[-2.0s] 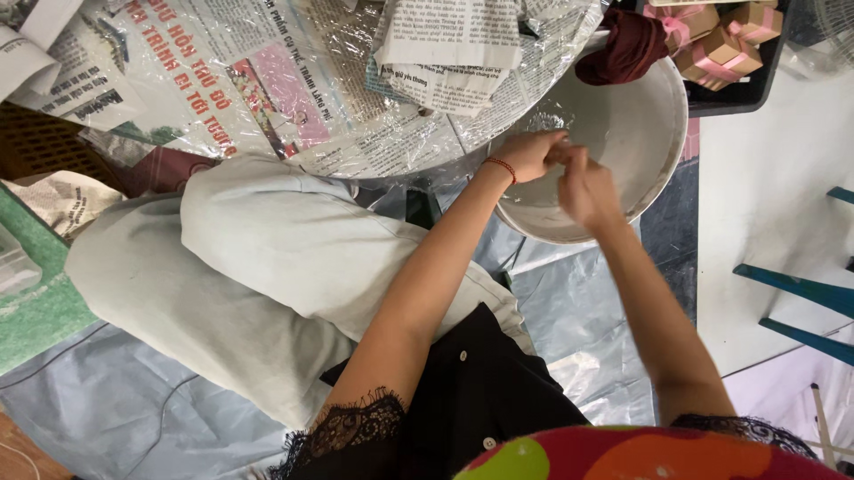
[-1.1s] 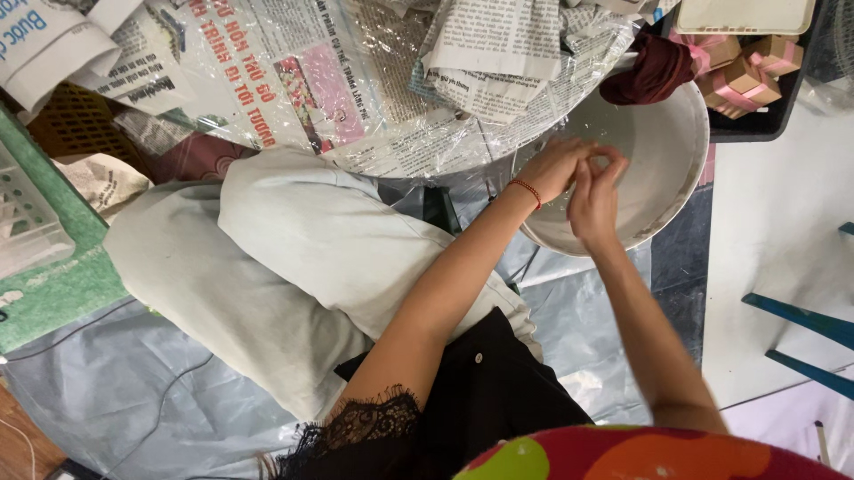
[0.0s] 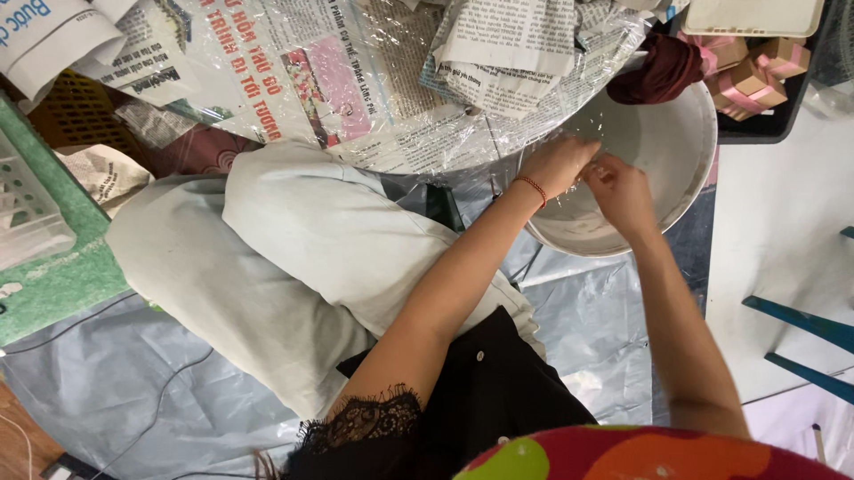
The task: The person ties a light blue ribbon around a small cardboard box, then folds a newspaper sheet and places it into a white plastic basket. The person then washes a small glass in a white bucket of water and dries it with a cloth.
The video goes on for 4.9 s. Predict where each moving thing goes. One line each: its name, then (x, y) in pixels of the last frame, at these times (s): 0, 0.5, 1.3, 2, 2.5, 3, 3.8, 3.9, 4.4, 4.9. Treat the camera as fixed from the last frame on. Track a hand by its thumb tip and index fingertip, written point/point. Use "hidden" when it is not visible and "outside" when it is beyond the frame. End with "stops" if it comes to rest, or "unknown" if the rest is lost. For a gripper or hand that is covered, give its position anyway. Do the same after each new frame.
small clear stemmed glass: (584, 171) (584, 173) (569, 182) (575, 167) (588, 162) (569, 160) (582, 161) (581, 157) (586, 157) (584, 164)
left hand: (577, 169)/(584, 157) (577, 172)/(584, 162) (546, 198)/(552, 176) (561, 177)/(571, 165) (582, 171)/(583, 159) (556, 151)/(558, 147) (567, 163)/(582, 149) (569, 160)/(579, 153) (573, 170)/(587, 154) (574, 161)/(580, 151)
right hand: (585, 173)/(587, 166) (592, 171)/(591, 191) (580, 166)/(567, 169) (611, 155)/(595, 150) (610, 180)/(614, 165) (581, 142)/(569, 148) (593, 170)/(593, 156) (574, 186)/(577, 156) (582, 202)/(577, 171) (612, 141)/(593, 139)

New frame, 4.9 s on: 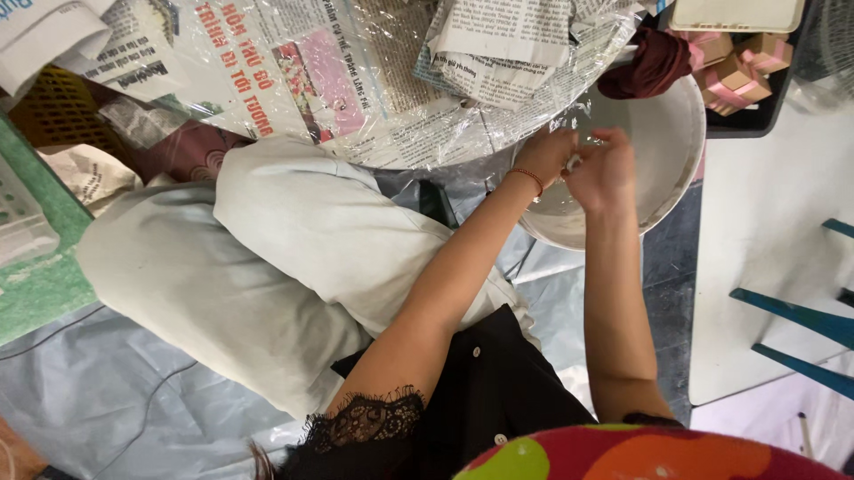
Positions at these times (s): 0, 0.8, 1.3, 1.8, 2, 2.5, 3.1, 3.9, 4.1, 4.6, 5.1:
left hand: (564, 158)/(569, 149) (563, 179)/(568, 177) (559, 163)/(567, 165) (550, 157)/(558, 152) (574, 152)/(572, 163) (558, 170)/(565, 159) (574, 183)/(578, 175) (570, 157)/(590, 138) (571, 167)/(580, 151) (561, 181)/(574, 169) (565, 160)/(573, 158)
right hand: (601, 139)/(582, 136) (580, 165)/(581, 162) (574, 173)/(572, 180) (583, 165)/(576, 152) (564, 184)/(581, 157) (575, 162)/(586, 152) (582, 198)/(586, 182) (621, 115)/(617, 126) (577, 164)/(579, 151) (580, 194)/(573, 183) (625, 167)/(633, 165)

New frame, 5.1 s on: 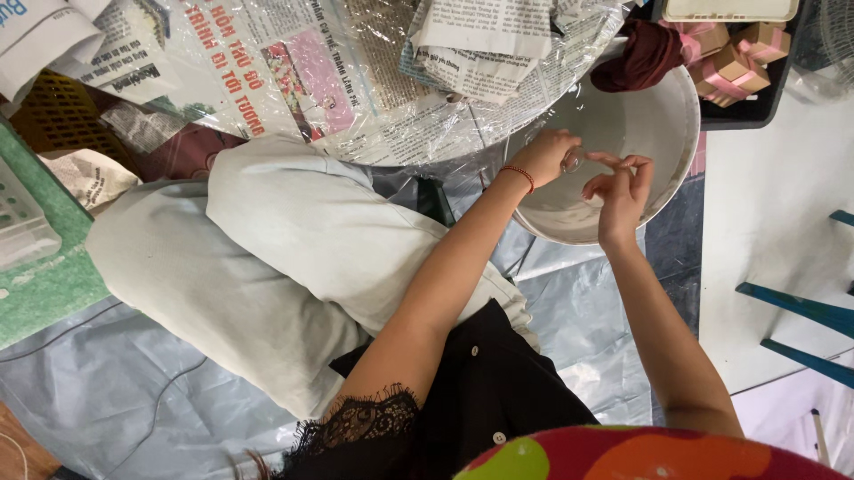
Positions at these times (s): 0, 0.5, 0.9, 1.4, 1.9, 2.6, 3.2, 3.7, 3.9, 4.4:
small clear stemmed glass: (571, 160) (574, 161) (570, 145) (548, 144) (560, 142) (549, 144) (552, 137) (555, 147) (565, 146) (568, 146)
left hand: (560, 158)/(568, 156) (571, 174)/(559, 165) (594, 153)/(557, 141) (555, 106)/(558, 124) (553, 98)/(563, 141) (578, 108)/(570, 126) (558, 100)/(566, 119) (573, 121)/(575, 124) (592, 122)/(582, 119) (577, 131)/(572, 134)
right hand: (618, 164)/(626, 162) (585, 153)/(586, 155) (564, 149)/(568, 143) (602, 127)/(576, 134) (590, 118)/(573, 130) (600, 121)/(574, 127) (574, 133)/(557, 138) (604, 127)/(581, 128) (569, 151)/(569, 139) (557, 157)/(564, 152)

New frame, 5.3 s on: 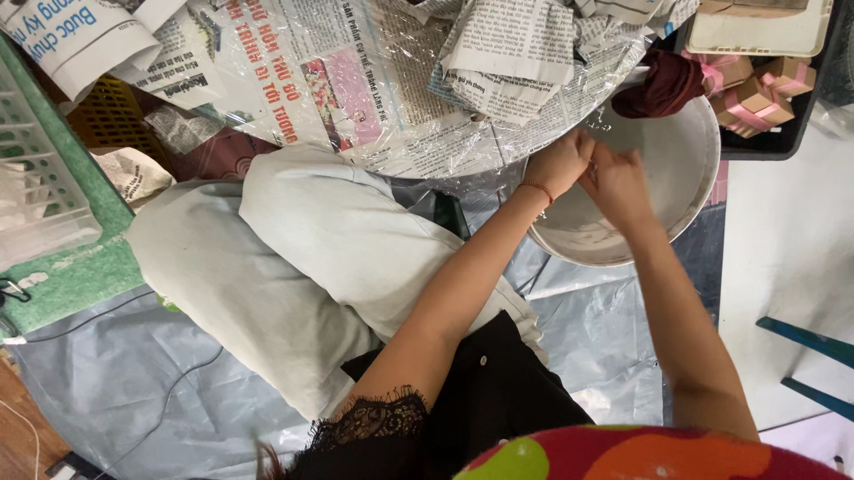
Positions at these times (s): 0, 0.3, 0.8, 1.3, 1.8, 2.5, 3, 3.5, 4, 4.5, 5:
small clear stemmed glass: (590, 165) (592, 168) (596, 177) (592, 173) (589, 170) (611, 189) (593, 176) (576, 164) (558, 177) (574, 173) (567, 170)
left hand: (593, 141)/(587, 145) (591, 138)/(581, 137) (596, 143)/(588, 145) (599, 154)/(585, 155) (589, 139)/(579, 153) (624, 212)/(614, 210) (561, 196)/(563, 196) (579, 190)/(571, 198) (550, 199)/(542, 187) (554, 178)/(562, 173) (549, 171)/(555, 164)
right hand: (580, 176)/(595, 160) (589, 183)/(596, 184) (594, 191)/(589, 198) (573, 190)/(579, 184) (594, 168)/(602, 166) (618, 161)/(624, 166) (575, 199)/(587, 190) (574, 162)/(584, 129) (593, 142)/(579, 148) (610, 140)/(589, 147) (625, 145)/(601, 158)

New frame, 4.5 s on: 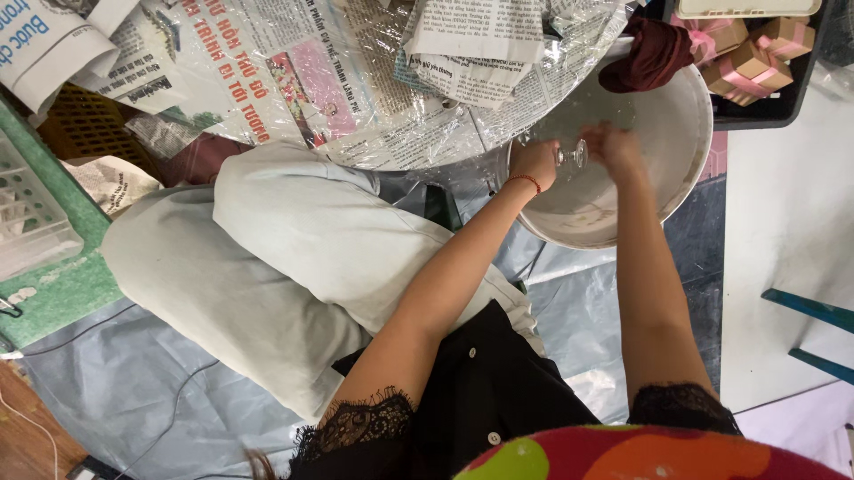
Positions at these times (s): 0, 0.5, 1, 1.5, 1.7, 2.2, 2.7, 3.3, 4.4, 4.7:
small clear stemmed glass: (570, 155) (561, 151) (568, 154) (567, 145) (567, 148) (571, 152) (571, 163) (576, 171) (566, 137) (583, 168)
dark red cloth: (649, 56) (649, 56) (649, 56) (649, 56) (649, 56) hidden hidden hidden (706, 128) (721, 215)
left hand: (549, 161)/(557, 155) (543, 154)/(550, 146) (568, 160)/(569, 142) (550, 146)/(557, 139) (553, 153)/(560, 144) (575, 151)/(580, 155) (566, 154)/(564, 142) (583, 138)/(579, 135) (585, 102)/(585, 94) (605, 131)/(616, 117)
right hand: (605, 119)/(583, 126) (618, 124)/(594, 139) (610, 119)/(587, 128) (615, 130)/(597, 143) (594, 137)/(585, 128) (574, 145)/(573, 151) (572, 148)/(576, 153) (574, 180)/(584, 171) (757, 115)/(748, 118) (759, 176)/(750, 191)

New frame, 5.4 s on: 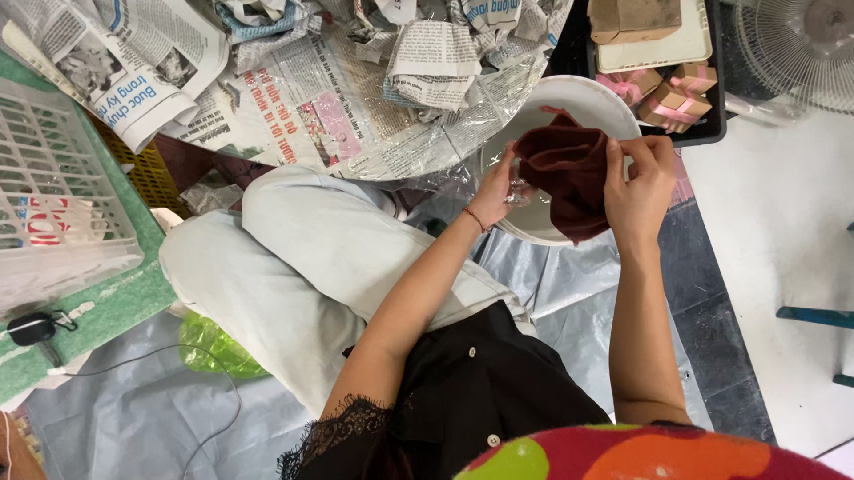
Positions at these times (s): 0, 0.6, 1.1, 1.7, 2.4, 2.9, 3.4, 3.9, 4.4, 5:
small clear stemmed glass: (515, 180) (499, 183) (498, 188) hidden hidden hidden hidden hidden hidden hidden
dark red cloth: (568, 173) (542, 173) (534, 181) (494, 195) (521, 185) (531, 175) (505, 190) (502, 182) (498, 181) (509, 196)
left hand: (509, 144)/(533, 154) (488, 157)/(499, 153) (490, 156)/(505, 153) (520, 184)/(537, 170) (521, 188)/(528, 177) (521, 176)/(513, 152) (514, 185)/(502, 156) (482, 168)/(510, 168) (499, 173)/(496, 158) (487, 170)/(508, 179)
right hand: (613, 141)/(617, 147) (592, 131)/(584, 150) (582, 141)/(569, 156) (498, 182)/(525, 159) (533, 159)/(539, 152) (550, 153)/(551, 150) (526, 165)/(514, 159) (498, 177)/(511, 157) (502, 185)/(516, 158) (507, 197)/(522, 172)

